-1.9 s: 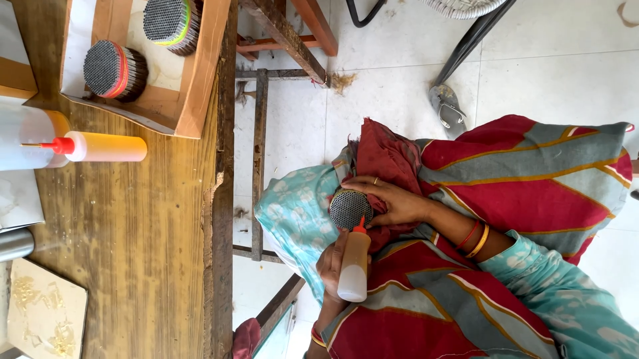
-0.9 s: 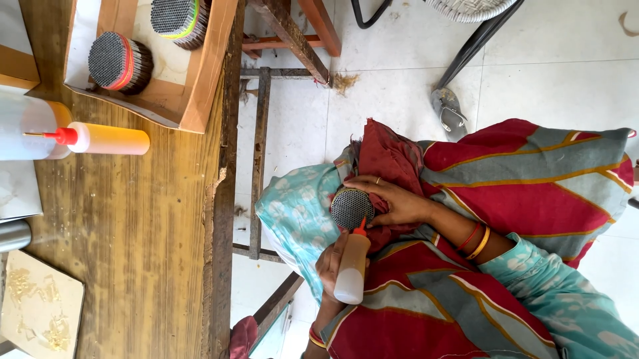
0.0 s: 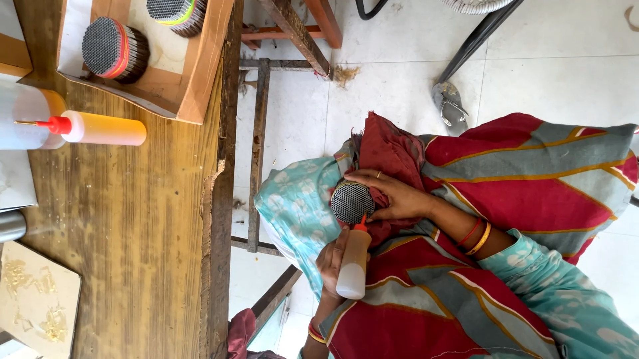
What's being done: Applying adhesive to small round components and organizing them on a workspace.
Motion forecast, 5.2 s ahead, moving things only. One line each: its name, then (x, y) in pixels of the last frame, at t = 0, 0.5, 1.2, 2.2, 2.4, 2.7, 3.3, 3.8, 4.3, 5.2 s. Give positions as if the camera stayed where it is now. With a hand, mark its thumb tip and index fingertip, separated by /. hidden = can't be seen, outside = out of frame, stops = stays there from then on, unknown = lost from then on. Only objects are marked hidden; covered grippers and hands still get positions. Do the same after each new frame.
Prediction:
round bundle of small tubes with yellow band: (351, 201) (352, 202) (352, 203) (352, 202) (354, 202) (326, 181) (199, 195) (154, 219) stops
translucent glue squeeze bottle: (354, 264) (353, 266) (358, 269) (355, 273) (353, 271) (270, 246) (186, 249) (225, 237) (305, 225) (324, 224)
red nozzle cap: (361, 225) (361, 228) (362, 230) (361, 235) (362, 234) (303, 218) (186, 214) (241, 201) (327, 201) (345, 200)
maroon cloth rag: (390, 165) (389, 165) (388, 166) (390, 167) (389, 170) (338, 256) (233, 337) outside (301, 333) (334, 284)
left hand: (368, 251)/(344, 227) (368, 252)/(343, 229) (370, 253)/(347, 231) (368, 258)/(344, 235) (367, 257)/(344, 235) (280, 243)/(285, 218) (170, 247)/(192, 220) (213, 237)/(237, 200) (301, 223)/(324, 206) (321, 219)/(343, 204)
right hand: (371, 224)/(346, 177) (370, 224)/(346, 176) (370, 223)/(345, 178) (369, 224)/(346, 175) (369, 225)/(348, 176) (339, 215)/(317, 156) (221, 199)/(198, 154) (262, 159)/(235, 156) (355, 190)/(329, 174) (361, 186)/(358, 182)

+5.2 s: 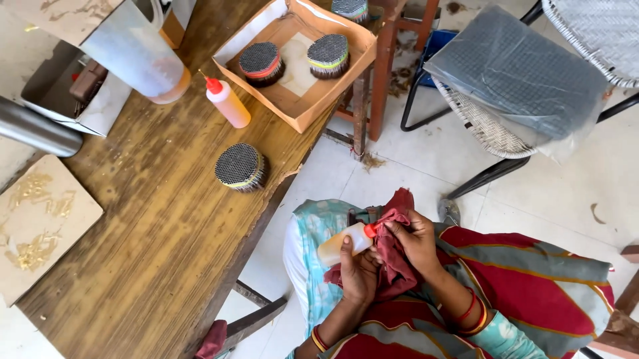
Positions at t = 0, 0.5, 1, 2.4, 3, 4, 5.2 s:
translucent glue squeeze bottle: (343, 244) (343, 236) (355, 241) (360, 248) (380, 251) (377, 254) (371, 251)
red nozzle cap: (371, 229) (367, 227) (381, 238) (360, 237) (388, 240) (381, 238) (393, 204)
maroon cloth rag: (392, 249) (401, 270) stops
left hand: (344, 238)/(366, 234) (339, 233)/(362, 229) (351, 237)/(374, 237) (376, 254)/(368, 239) (393, 259)/(377, 236) (390, 258)/(384, 240) (385, 255)/(374, 242)
right hand: (391, 220)/(388, 217) (384, 249)/(383, 232) (377, 245)/(382, 233) (402, 271)/(399, 219) (381, 254)/(388, 235) (380, 251)/(377, 197) (403, 201)/(390, 183)

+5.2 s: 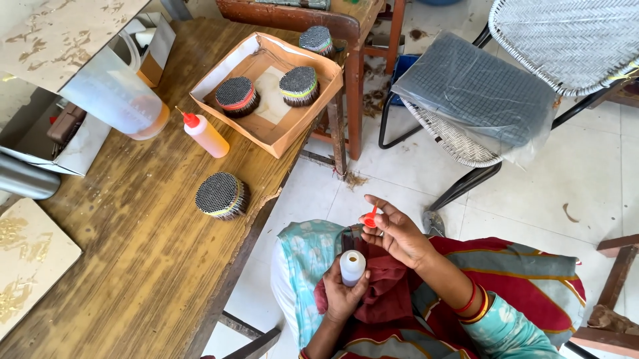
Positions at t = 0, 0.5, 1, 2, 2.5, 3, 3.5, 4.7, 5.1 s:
translucent glue squeeze bottle: (352, 268) (352, 273) (177, 250) (181, 254) stops
red nozzle cap: (370, 220) (373, 224) (363, 257) (379, 244) (390, 236) (388, 237) (386, 238) (393, 219) (395, 218)
maroon cloth rag: (384, 284) (384, 284) (384, 284) (358, 254) (345, 238) (381, 257) (367, 261) (373, 258) (373, 260)
left hand: (369, 271)/(357, 260) (368, 275)/(352, 256) (208, 232)/(181, 236) (358, 272)/(354, 258) (316, 249)/(317, 238) (369, 266)/(369, 249) (341, 261)/(341, 248) (345, 258)/(343, 242) (347, 258)/(345, 243)
right hand: (379, 216)/(366, 201) (368, 235)/(373, 204) (368, 265)/(364, 238) (366, 273)/(368, 235) (391, 248)/(398, 215) (391, 248)/(388, 224) (384, 247)/(390, 215) (405, 216)/(388, 207) (406, 215)/(392, 207)

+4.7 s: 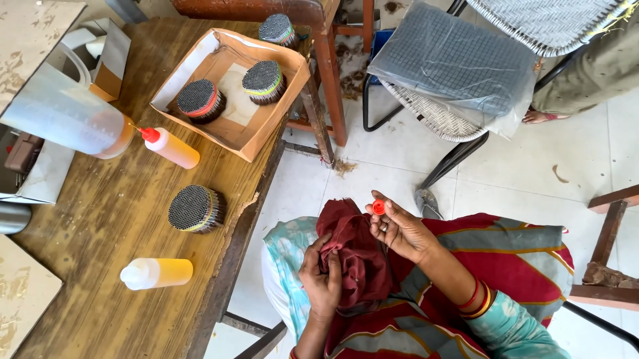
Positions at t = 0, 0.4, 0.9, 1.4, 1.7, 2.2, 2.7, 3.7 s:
red nozzle cap: (378, 207) (380, 206) (381, 205) (356, 231) (359, 227) (360, 226) (359, 227) (349, 229)
left hand: (332, 252)/(328, 236) (334, 253)/(330, 237) (336, 252)/(332, 237) (342, 229)/(337, 224) (329, 232)/(327, 224) (345, 243)/(342, 235) (344, 242)/(344, 237) (351, 271)/(340, 254)
right hand: (389, 203)/(373, 195) (390, 202)/(377, 194) (392, 199)/(378, 193) (366, 240)/(354, 217) (361, 235)/(358, 212) (365, 233)/(355, 214) (365, 235)/(353, 215) (352, 238)/(349, 200)

